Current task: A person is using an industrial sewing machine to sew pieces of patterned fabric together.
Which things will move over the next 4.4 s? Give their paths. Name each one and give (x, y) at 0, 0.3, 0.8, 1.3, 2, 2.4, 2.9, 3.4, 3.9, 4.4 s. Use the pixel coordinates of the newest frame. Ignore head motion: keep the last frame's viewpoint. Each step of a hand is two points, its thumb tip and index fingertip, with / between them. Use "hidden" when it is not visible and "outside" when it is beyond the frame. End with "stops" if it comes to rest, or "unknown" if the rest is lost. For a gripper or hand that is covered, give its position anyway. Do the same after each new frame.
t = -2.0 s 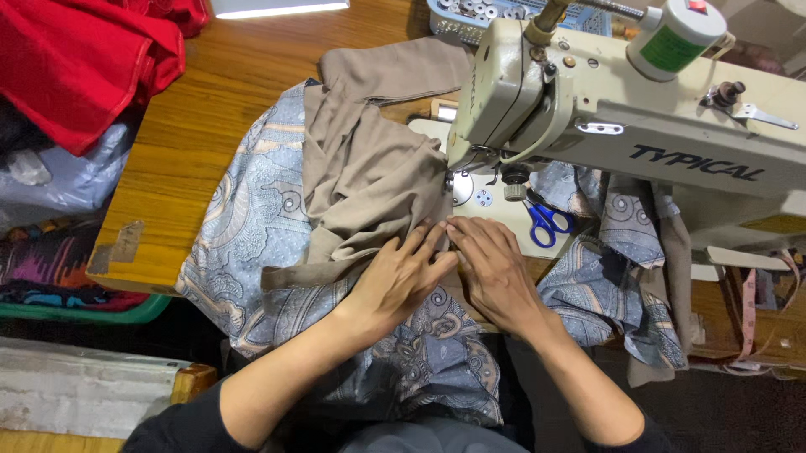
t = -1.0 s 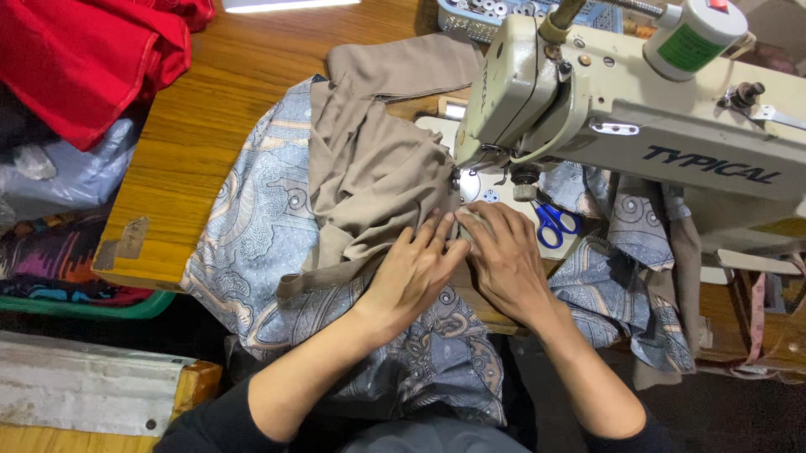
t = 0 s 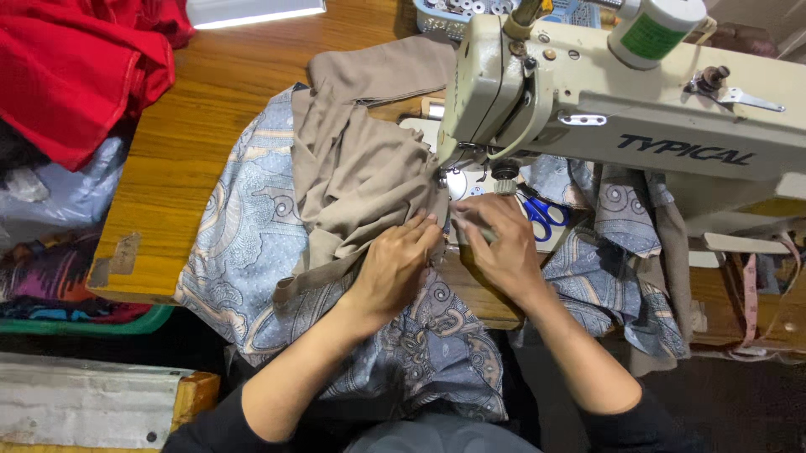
left hand: (433, 242)/(435, 243) (438, 246)/(435, 252) (451, 254)/(438, 260) (444, 252)/(440, 255) (448, 258)/(447, 264) (446, 259)/(448, 262) (442, 257)/(448, 261) (448, 261)/(450, 259) (421, 274)/(438, 262) (419, 266)/(431, 259)
right hand: (466, 223)/(457, 215) (457, 224)/(454, 221) (452, 220)/(450, 216) (453, 218)/(448, 215) (454, 213)/(451, 215) (453, 219)/(448, 220) (470, 228)/(454, 231) (478, 236)/(457, 232) (468, 241)/(448, 227) (460, 240)/(438, 222)

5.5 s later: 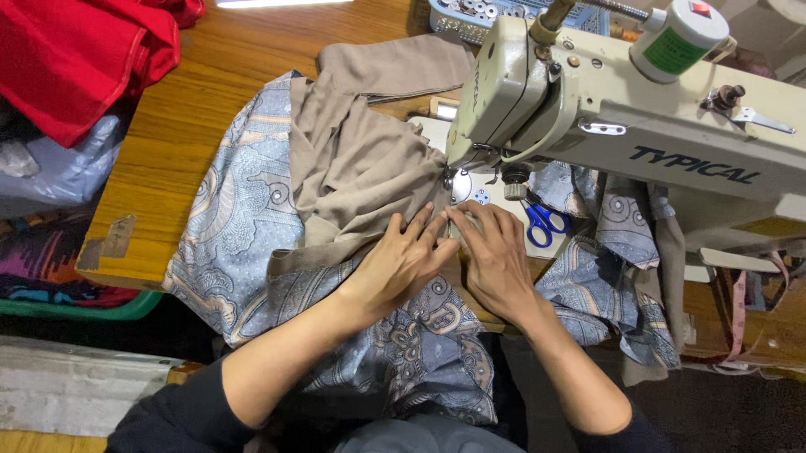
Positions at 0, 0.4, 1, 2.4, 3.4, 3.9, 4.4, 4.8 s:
left hand: (432, 257)/(441, 247) (437, 249)/(444, 241) (433, 240)/(448, 231) (430, 254)/(437, 247) (417, 261)/(449, 237) (419, 260)/(446, 241) (416, 251)/(449, 227) (420, 239)/(447, 216)
right hand: (464, 237)/(448, 211) (467, 239)/(448, 205) (469, 236)/(449, 197) (451, 267)/(443, 266) (444, 271)/(437, 271) (443, 267)/(434, 265) (444, 260)/(435, 261) (447, 249)/(438, 251)

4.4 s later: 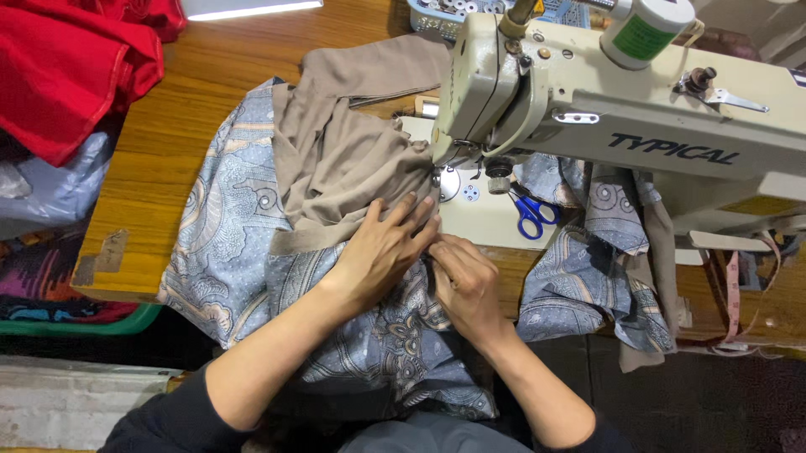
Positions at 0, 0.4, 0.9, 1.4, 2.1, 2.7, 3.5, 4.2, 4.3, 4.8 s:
taupe and blue paisley garment: (325, 224) (327, 222) (326, 221) (326, 221) (326, 218) (325, 224) (319, 236) (317, 233) (304, 230) (302, 230)
left hand: (407, 247)/(438, 221) (411, 235)/(436, 211) (414, 247)/(428, 224) (420, 240)/(431, 217) (422, 238)/(426, 215) (417, 280)/(413, 227) (401, 261)/(393, 268) (375, 350)/(389, 326) (362, 317)/(358, 325) (419, 246)/(430, 225)
right hand: (434, 254)/(425, 255) (438, 243)/(429, 246) (440, 238)/(436, 246) (442, 234)/(440, 238) (441, 225)/(434, 224) (443, 221)/(431, 215) (425, 234)/(420, 231) (458, 254)/(445, 252) (446, 267)/(433, 262) (431, 273)/(436, 283)

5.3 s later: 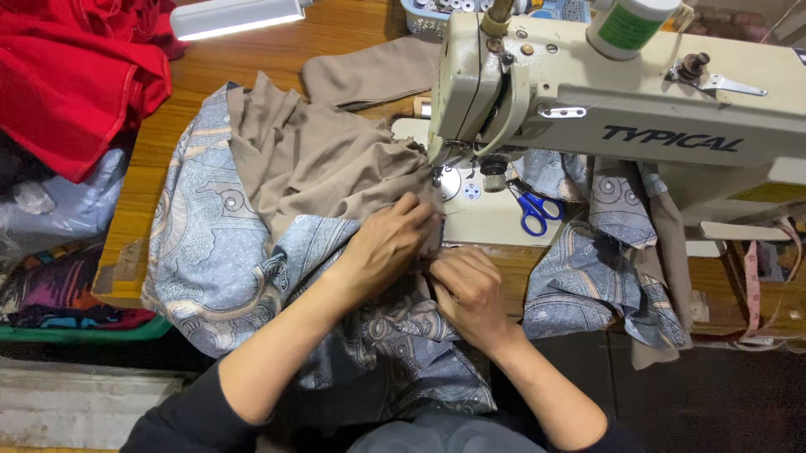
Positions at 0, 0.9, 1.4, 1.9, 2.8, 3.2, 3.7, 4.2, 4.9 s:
left hand: (423, 234)/(425, 235) (410, 238)/(423, 230) (412, 236)/(426, 221) (411, 234)/(428, 211) (415, 229)/(423, 206) (428, 223)/(431, 202) (425, 222)/(425, 212) (402, 247)/(399, 229) (411, 263)/(397, 256)
right hand: (430, 270)/(431, 278) (427, 267)/(424, 275) (425, 264)/(425, 272) (422, 259)/(423, 267) (430, 247)/(428, 257) (430, 242)/(425, 248) (434, 235)/(428, 243) stops

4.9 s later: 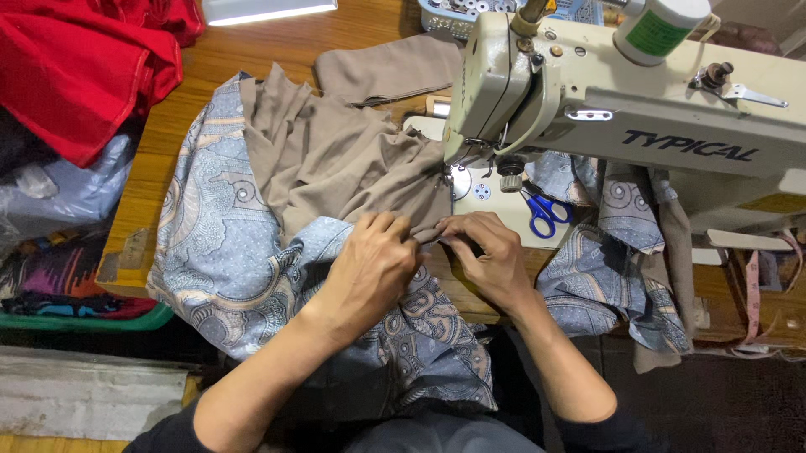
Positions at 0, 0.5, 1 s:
left hand: (423, 260)/(409, 253) (433, 260)/(425, 250) (447, 256)/(443, 253)

